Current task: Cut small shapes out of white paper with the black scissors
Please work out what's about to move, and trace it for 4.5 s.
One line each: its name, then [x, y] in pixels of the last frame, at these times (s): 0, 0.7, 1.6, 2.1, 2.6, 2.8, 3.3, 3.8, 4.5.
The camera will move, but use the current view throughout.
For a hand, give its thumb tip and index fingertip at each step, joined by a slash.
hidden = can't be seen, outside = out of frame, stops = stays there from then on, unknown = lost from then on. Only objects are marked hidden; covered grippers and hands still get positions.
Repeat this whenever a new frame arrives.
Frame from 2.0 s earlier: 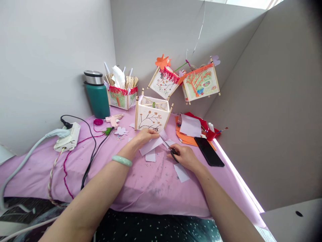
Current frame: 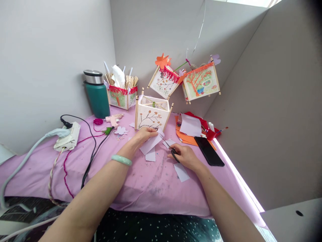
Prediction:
left hand: [160, 135]/[158, 135] [161, 136]/[158, 137] [162, 137]/[159, 138] [162, 137]/[159, 138] [161, 135]/[158, 136] [160, 134]/[157, 135] [161, 137]/[158, 137] [162, 143]/[161, 143] [161, 136]/[157, 137]

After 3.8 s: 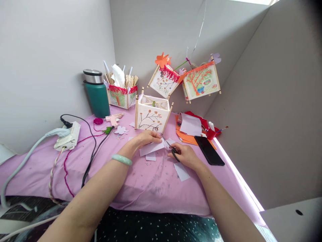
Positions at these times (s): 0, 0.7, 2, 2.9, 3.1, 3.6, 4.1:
left hand: [162, 143]/[161, 142] [161, 136]/[157, 136] [161, 139]/[159, 136] [161, 141]/[159, 140] stops

